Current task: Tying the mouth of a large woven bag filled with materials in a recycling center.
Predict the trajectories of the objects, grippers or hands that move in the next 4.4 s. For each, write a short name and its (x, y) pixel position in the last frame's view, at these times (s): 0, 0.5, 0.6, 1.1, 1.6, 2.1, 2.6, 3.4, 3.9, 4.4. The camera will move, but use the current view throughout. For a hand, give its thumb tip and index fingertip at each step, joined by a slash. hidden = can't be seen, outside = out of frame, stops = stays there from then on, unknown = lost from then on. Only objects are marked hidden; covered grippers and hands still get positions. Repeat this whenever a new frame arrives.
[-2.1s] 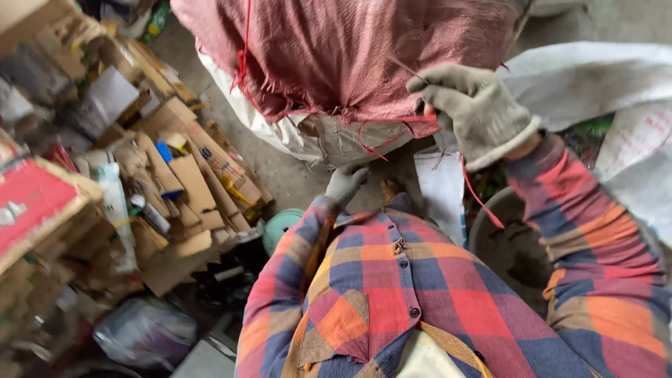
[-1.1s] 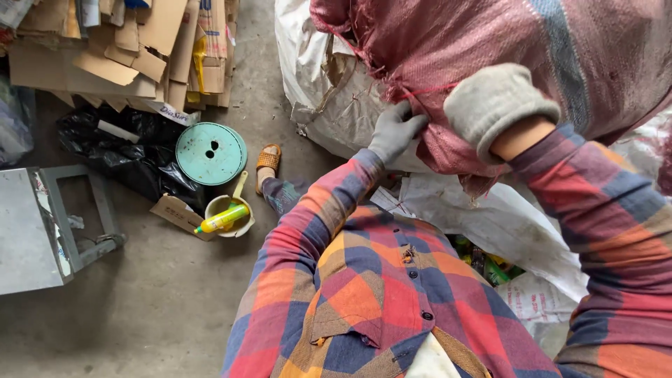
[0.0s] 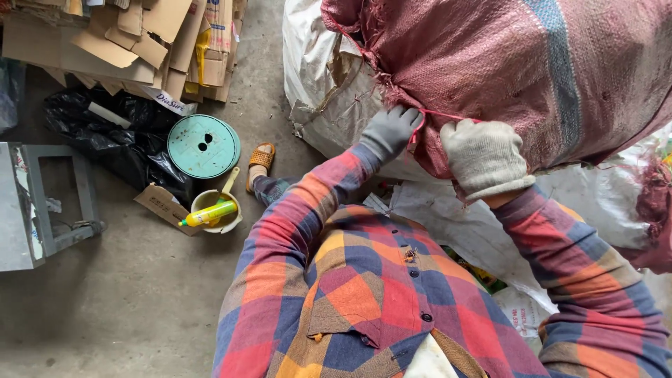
long metal sack needle: hidden hidden hidden hidden hidden hidden (355, 176) (333, 214) (388, 235) (437, 221)
red plastic twine: (433, 113) (419, 105) (414, 104) (416, 117) (415, 129) (396, 127) (389, 153) (375, 179) (417, 199) (420, 204)
left hand: (410, 129)/(419, 115) (401, 134)/(413, 128) (402, 134)/(412, 128) (409, 127)/(411, 121) (404, 139)/(410, 132) (400, 156)/(400, 150) (333, 194)/(334, 191) (322, 225)/(315, 223) (369, 244)/(364, 249) (443, 190)/(460, 173)
right hand: (459, 154)/(460, 141) (427, 136)/(437, 130) (424, 140)/(438, 128) (440, 134)/(425, 131) (427, 144)/(425, 141) (396, 149)/(405, 143) (379, 232)/(371, 219) (358, 216)/(353, 209) (407, 231)/(412, 221) (424, 237)/(420, 227)

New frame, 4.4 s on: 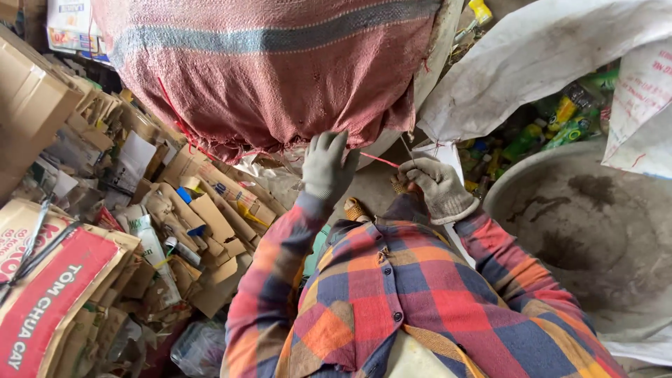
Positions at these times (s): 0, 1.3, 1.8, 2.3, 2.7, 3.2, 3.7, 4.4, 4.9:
long metal sack needle: (406, 148) (413, 78) (403, 144) (389, 138) (369, 113) hidden hidden hidden hidden
red plastic twine: (379, 160) (397, 119) (394, 141) (389, 166) (369, 139) (352, 127) (351, 122) (354, 129) (356, 125)
left hand: (357, 152)/(347, 130) (386, 133)/(390, 122) (381, 140)/(382, 120) (375, 150)/(376, 131) (362, 147)/(366, 130) (359, 141)/(362, 124) (359, 138)/(361, 127) (360, 140)/(362, 135) (362, 142)/(361, 138)
right hand: (412, 171)/(404, 167) (407, 110)/(401, 104) (420, 133)/(417, 130) (408, 171)/(407, 150) (383, 129)/(382, 124) (353, 107)/(349, 99) (340, 102)/(344, 100) (338, 102)/(340, 101) (339, 110)/(345, 103)

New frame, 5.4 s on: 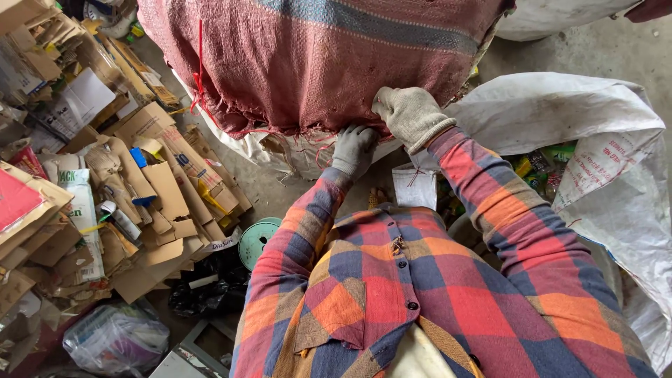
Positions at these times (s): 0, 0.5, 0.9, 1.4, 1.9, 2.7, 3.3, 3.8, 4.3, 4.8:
long metal sack needle: hidden hidden hidden hidden hidden (422, 207) (442, 99) (418, 153) (437, 163) (438, 166)
red plastic twine: (388, 122) (391, 120) (394, 119) (384, 129) (387, 136) (404, 160) (425, 142) (412, 175) (423, 164) (430, 170)
left hand: (375, 143)/(374, 136) (380, 136)/(381, 129) (381, 140)/(382, 127) (379, 145)/(380, 129) (380, 148)/(379, 127) (414, 208)/(429, 197) (466, 46)/outside (446, 79)/(449, 24) (422, 133)/(429, 116) (443, 125)/(458, 114)
right hand: (375, 106)/(381, 104) (382, 115)/(388, 113) (404, 135)/(415, 111) (393, 139)/(402, 133) (396, 154)/(402, 156) (439, 187)/(431, 180) (437, 137)/(438, 140) (427, 179)/(428, 180) (443, 193)/(439, 190) (433, 186)/(428, 187)

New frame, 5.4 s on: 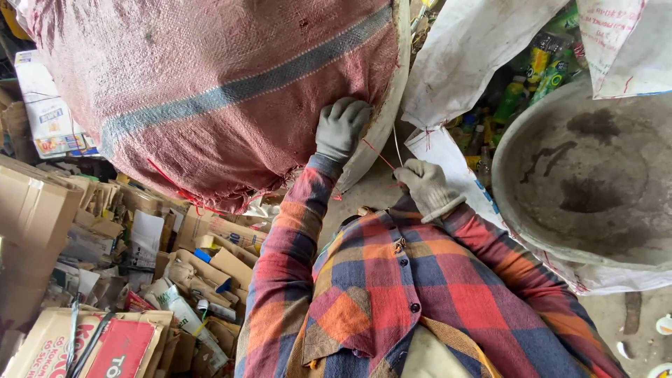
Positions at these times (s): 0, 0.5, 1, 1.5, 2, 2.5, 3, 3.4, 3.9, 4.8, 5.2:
long metal sack needle: (398, 148) (393, 124) (360, 107) hidden hidden hidden hidden hidden hidden hidden hidden
red plastic twine: (380, 155) (379, 139) (361, 126) (311, 121) (277, 159) (276, 119) (278, 120) (285, 118) (293, 122) (296, 117) (329, 106)
left hand: (362, 121)/(369, 109) (363, 123)/(367, 115) (375, 132)/(366, 112) (360, 144)/(354, 127) (328, 125)/(320, 116) (323, 125)/(320, 119) (322, 128)/(321, 128) (326, 127)/(324, 129) (325, 128)/(322, 127) (323, 132)/(314, 123) (324, 139)/(317, 131)
right hand: (399, 173)/(402, 184) (394, 139)/(407, 145) (368, 134)/(368, 125) (304, 99)/(302, 96) (285, 151)/(286, 149) (262, 106)/(265, 104) (260, 110)/(265, 105) (266, 108)/(272, 98) (278, 112)/(284, 101) (296, 126)/(293, 107) (343, 116)/(340, 102)

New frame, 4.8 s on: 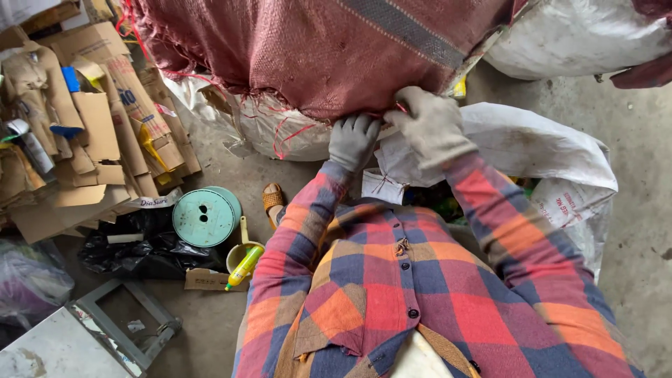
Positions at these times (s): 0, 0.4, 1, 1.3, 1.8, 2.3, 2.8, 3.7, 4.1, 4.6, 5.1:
long metal sack needle: hidden hidden hidden hidden hidden hidden hidden hidden (373, 156) (373, 151) (362, 136)
red plastic twine: (397, 107) (384, 116) (384, 125) (371, 138) (384, 132) (400, 124) (420, 114) (375, 137) (359, 130) (359, 134) (353, 137)
left hand: (376, 131)/(379, 118) (369, 135)/(374, 126) (379, 145)/(379, 134) (380, 146)/(381, 138) (376, 160)/(372, 155) (378, 156)/(379, 155) (375, 155)/(377, 160) (371, 166)/(378, 165) (350, 154)/(361, 154) (356, 153)/(363, 155) (347, 142)/(349, 143)
right hand: (391, 113)/(402, 98) (386, 134)/(392, 122) (384, 142)/(392, 136) (398, 154)/(395, 148) (456, 205)/(452, 205) (420, 165)/(417, 139) (371, 144)/(364, 120) (379, 159)/(373, 149) (400, 157)/(394, 156) (391, 141)/(390, 126) (361, 133)/(348, 123)

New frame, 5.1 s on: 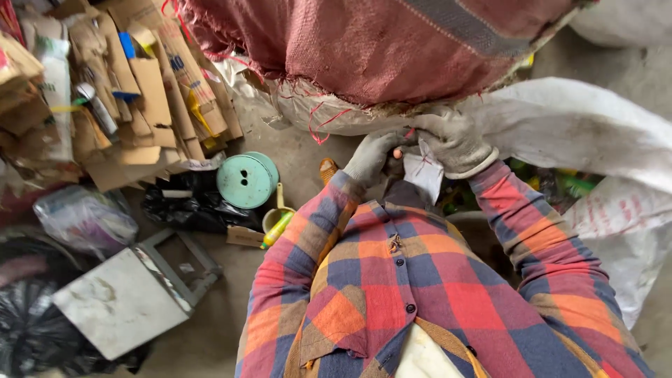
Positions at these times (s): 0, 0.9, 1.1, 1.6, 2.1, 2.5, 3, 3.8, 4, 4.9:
long metal sack needle: (420, 134) (402, 103) (402, 102) (443, 87) (480, 73) (508, 63) hidden hidden hidden hidden
red plastic twine: (410, 133) (382, 104) (377, 100) (377, 112) (382, 119) (386, 131) (391, 133) (386, 130) (382, 125) (379, 139)
left hand: (401, 137)/(403, 139) (396, 117)/(389, 109) (394, 114)/(389, 109) (385, 124)/(377, 113) (370, 126)/(378, 122) (367, 143)/(373, 142) (374, 141)/(379, 140) (372, 137)/(379, 136) (369, 135)/(375, 134) (375, 142)/(377, 137)
right hand: (420, 131)/(407, 121) (398, 108)/(392, 103) (396, 109)/(390, 105) (390, 117)/(387, 109) (466, 113)/(454, 96) (536, 51)/(524, 52) (507, 56)/(503, 58) outside outside (387, 148)/(378, 141)

